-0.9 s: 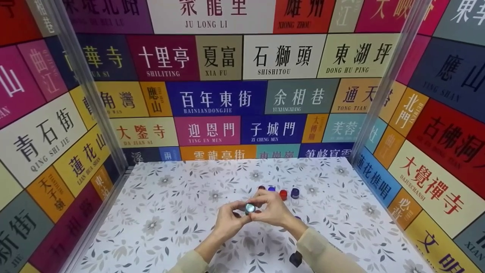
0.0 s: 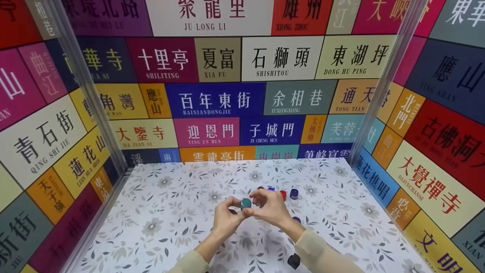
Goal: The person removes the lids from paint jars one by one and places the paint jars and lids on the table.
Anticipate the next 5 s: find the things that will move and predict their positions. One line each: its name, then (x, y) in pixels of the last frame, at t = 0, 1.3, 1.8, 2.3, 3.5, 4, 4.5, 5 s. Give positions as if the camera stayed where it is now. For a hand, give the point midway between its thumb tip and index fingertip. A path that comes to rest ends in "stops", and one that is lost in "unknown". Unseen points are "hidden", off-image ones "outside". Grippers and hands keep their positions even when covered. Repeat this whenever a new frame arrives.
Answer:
green paint jar: (246, 207) (243, 207) (239, 207) (232, 199) (220, 192) stops
green jar lid: (246, 202) (244, 203) (245, 200) (245, 199) (239, 208) (238, 212) stops
left hand: (253, 204) (254, 203) (249, 204) (241, 197) (228, 188) (225, 191) stops
right hand: (251, 200) (247, 200) (248, 197) (248, 196) (243, 206) (242, 210) stops

